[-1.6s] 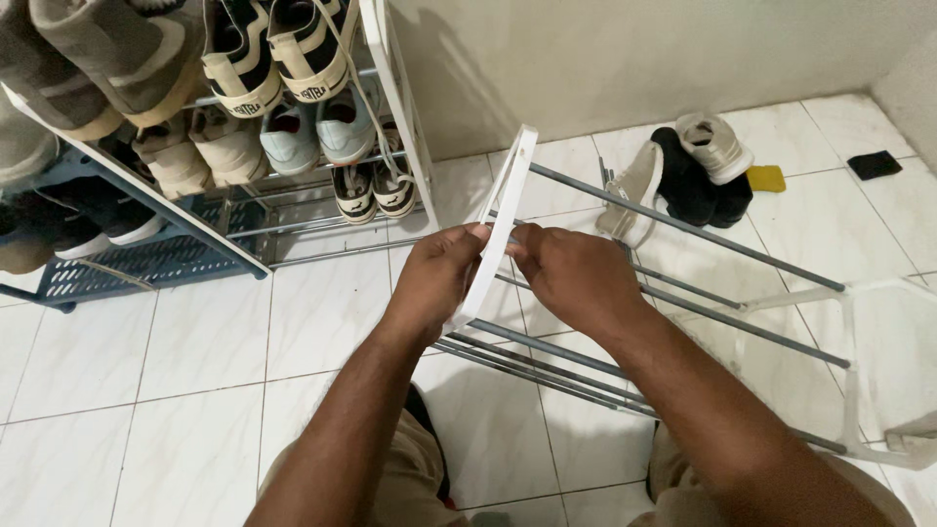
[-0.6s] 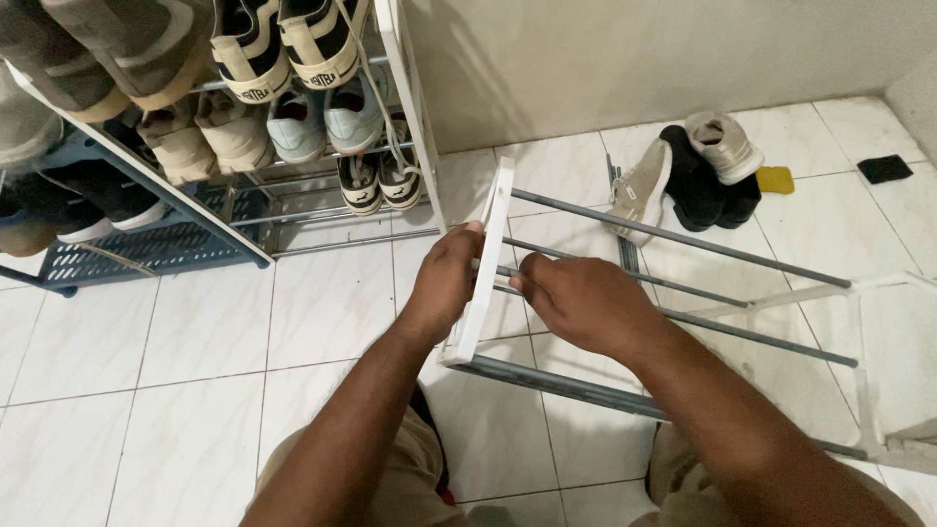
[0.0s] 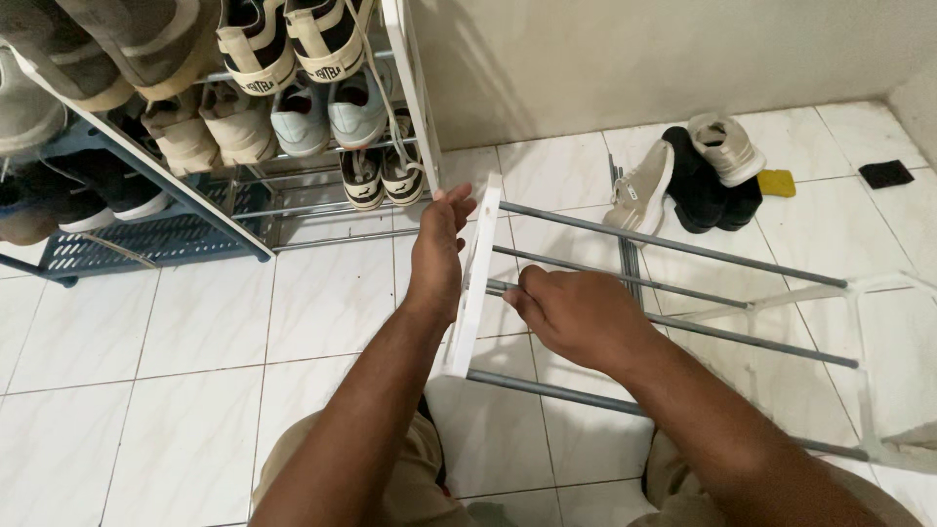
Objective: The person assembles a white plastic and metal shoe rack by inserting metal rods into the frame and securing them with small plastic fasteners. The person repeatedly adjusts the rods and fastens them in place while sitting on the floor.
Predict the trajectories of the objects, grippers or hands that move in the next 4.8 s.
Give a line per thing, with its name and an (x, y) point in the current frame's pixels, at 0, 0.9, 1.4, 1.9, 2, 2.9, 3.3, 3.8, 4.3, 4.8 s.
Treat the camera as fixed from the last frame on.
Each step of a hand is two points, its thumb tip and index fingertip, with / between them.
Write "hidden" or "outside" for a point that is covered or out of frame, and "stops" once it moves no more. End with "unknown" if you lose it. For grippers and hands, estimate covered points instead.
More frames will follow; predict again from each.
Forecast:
white plastic and metal shoe rack: (662, 322) (659, 344) (656, 341) (652, 331) (653, 333) (645, 333) (638, 322) (620, 311) (569, 307) (553, 303)
left hand: (438, 200)/(468, 187) (436, 217)/(488, 211) (439, 226)/(488, 219) (436, 230)/(471, 229) (434, 228)/(472, 228) (421, 233)/(458, 229) (410, 230)/(441, 233) (412, 216)/(432, 219) (373, 187)/(370, 178) (659, 316)/(628, 285)
right hand: (507, 298)/(532, 298) (495, 327)/(524, 341) (495, 331)/(522, 343) (513, 330)/(544, 338) (510, 331)/(543, 340) (520, 333)/(553, 330) (535, 323)/(571, 328) (537, 320)/(560, 305) (780, 194)/(789, 189) (771, 244)/(728, 255)

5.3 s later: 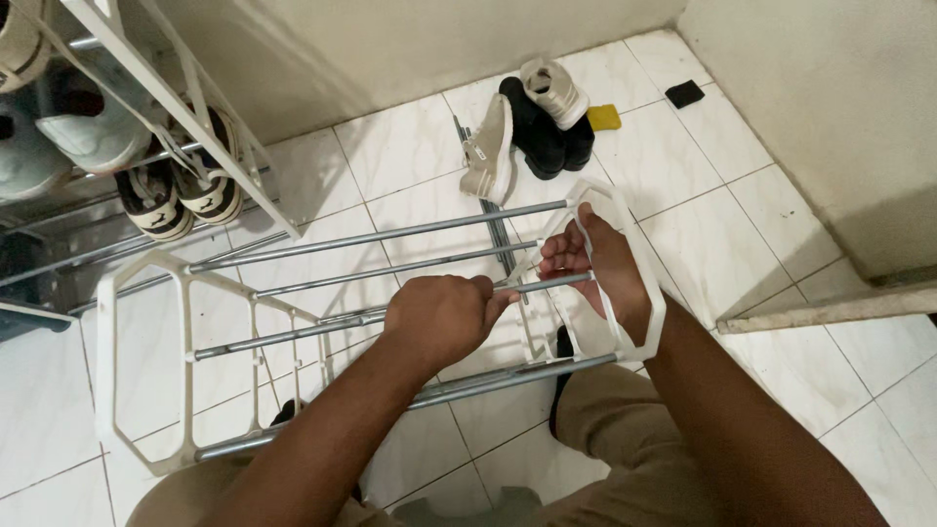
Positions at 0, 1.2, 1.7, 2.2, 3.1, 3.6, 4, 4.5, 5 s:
white plastic and metal shoe rack: (398, 315) (398, 304) (382, 303) (373, 307) (378, 306) (372, 305) (371, 303) (339, 281) (346, 271)
left hand: (514, 295)/(478, 311) (543, 299)/(498, 307) (523, 293)/(482, 302) (509, 289)/(472, 298) (508, 291)/(471, 300) (508, 292)/(469, 301) (505, 290)/(467, 299) (451, 253)/(421, 260) (346, 239)/(311, 197)
right hand: (588, 207)/(571, 243) (651, 197)/(623, 235) (653, 189)/(622, 226) (647, 183)/(618, 220) (642, 179)/(607, 220) (631, 181)/(601, 221) (631, 179)/(598, 218) (594, 180)/(577, 214) (616, 147)/(569, 180)

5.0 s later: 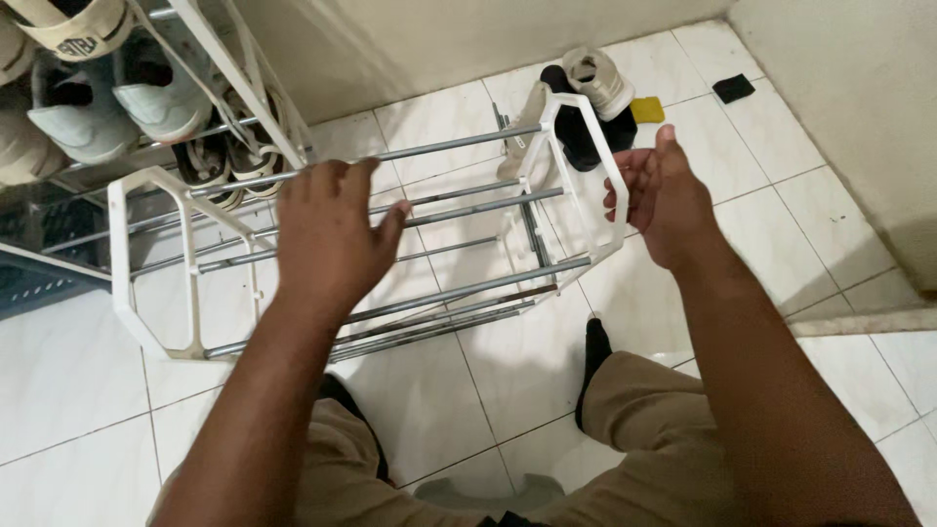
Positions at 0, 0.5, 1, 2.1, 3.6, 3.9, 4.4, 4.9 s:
white plastic and metal shoe rack: (395, 242) (392, 257) (414, 239) (347, 223) (386, 228) (385, 225) (386, 226) (385, 217)
left hand: (403, 206)/(373, 164) (125, 218)/(132, 216) (145, 243)/(228, 235) (304, 233)/(267, 209) (406, 304)/(393, 296) (403, 301)/(390, 294) (399, 309)/(391, 297) (402, 310)/(392, 299)
right hand: (672, 129)/(619, 162) (501, 180)/(511, 178) (415, 234)/(432, 229) (615, 89)/(613, 98) (530, 291)/(537, 284) (531, 294)/(537, 289) (535, 300)/(539, 295) (528, 321)/(540, 322)

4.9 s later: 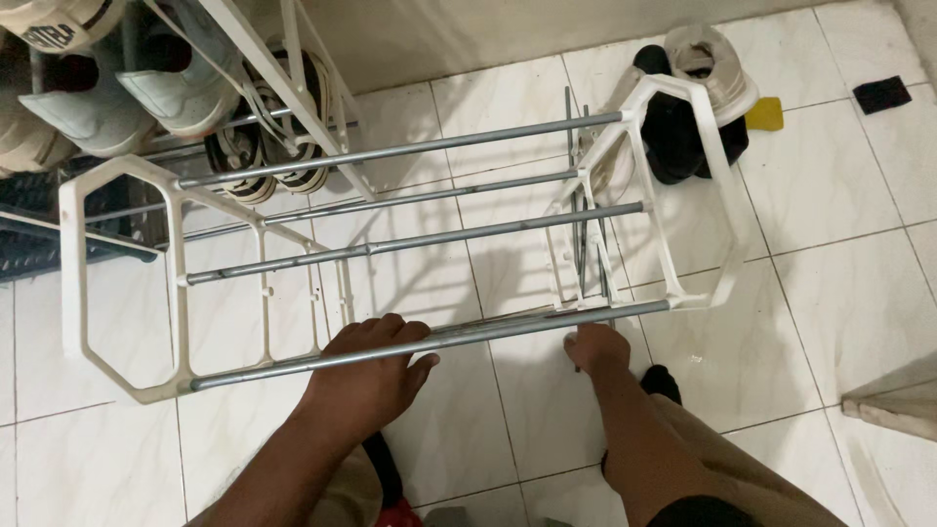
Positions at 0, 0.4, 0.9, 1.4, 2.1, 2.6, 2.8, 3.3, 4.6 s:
white plastic and metal shoe rack: (425, 246) (425, 246) (425, 238) (388, 256) (422, 251) (436, 245) (456, 225) (468, 322) (479, 293)
gray metal rod: (580, 242) (579, 247) (593, 297) (724, 229) outside (892, 184) (919, 237) (934, 275) (544, 277)
left hand: (432, 361)/(422, 343) (430, 358)/(421, 340) (412, 350)/(394, 330) (403, 375)/(392, 337) (79, 218)/(160, 213) (226, 250)/(247, 227) (242, 288)/(250, 247) (143, 271)/(219, 272) (335, 315)/(320, 309)
right hand: (572, 340)/(585, 341) (577, 344)/(589, 347) (594, 379)/(596, 386) (700, 299)/(706, 310) (693, 207)/(690, 222) (706, 171)/(684, 183) (698, 183)/(698, 192) (727, 250)/(716, 242) (669, 290)/(688, 289)

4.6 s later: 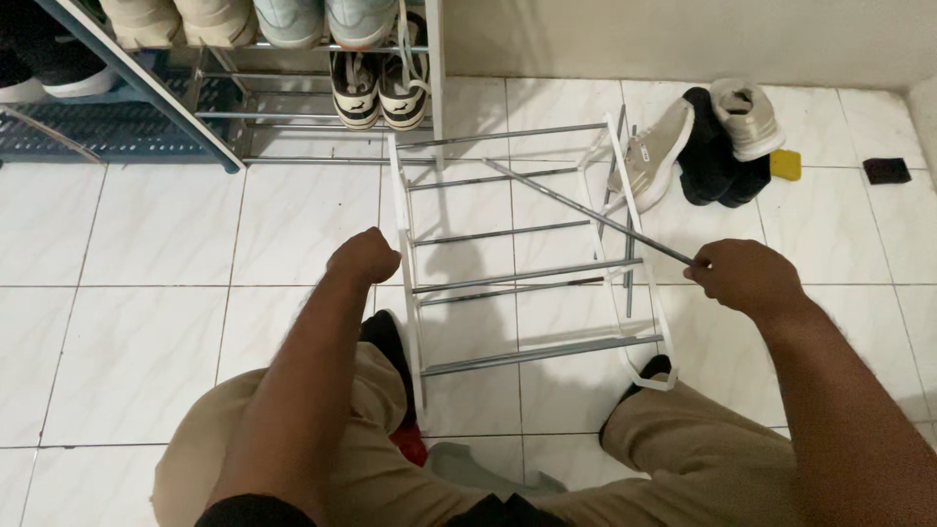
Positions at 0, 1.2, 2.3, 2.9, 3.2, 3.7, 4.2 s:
white plastic and metal shoe rack: (520, 261) (521, 266) (551, 250) (550, 248) (563, 242) (570, 247) (556, 245)
gray metal rod: (608, 221) (567, 243) (571, 225) (580, 221) (586, 203) (566, 204) (552, 229)
left hand: (393, 255)/(377, 251) (407, 246)/(396, 229) (406, 232)/(402, 202) (407, 232)/(403, 203) (408, 228)/(406, 194) (393, 223)/(402, 200) (388, 215)/(391, 209)
right hand: (688, 275)/(702, 280) (655, 240)/(668, 239) (685, 250)/(692, 236) (694, 246)/(703, 242) (684, 245)/(702, 249) (652, 246)/(661, 257) (646, 260)/(663, 263)

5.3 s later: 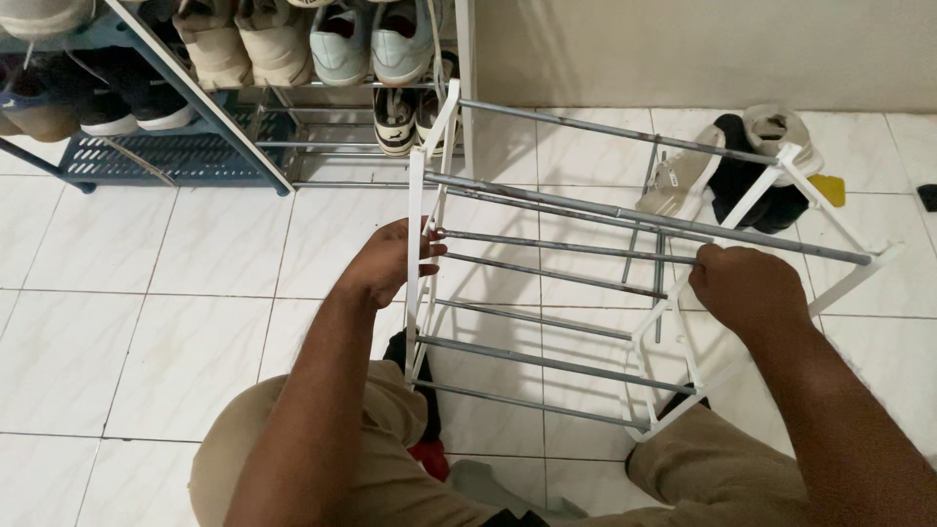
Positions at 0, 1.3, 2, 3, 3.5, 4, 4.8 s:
gray metal rod: (589, 249) (603, 214) (586, 247) (586, 245) (583, 250) (580, 259) (582, 263)
left hand: (431, 233)/(437, 230) (434, 242)/(439, 228) (430, 250)/(428, 209) (434, 231)/(443, 216) (429, 223)/(433, 216) (422, 229)/(439, 233) (431, 233)/(448, 241)
right hand: (699, 273)/(711, 274) (697, 269)/(707, 267) (695, 276)/(707, 274) (695, 267)/(704, 268) (663, 272)/(684, 276) (646, 274)/(675, 290) (629, 276)/(651, 286)

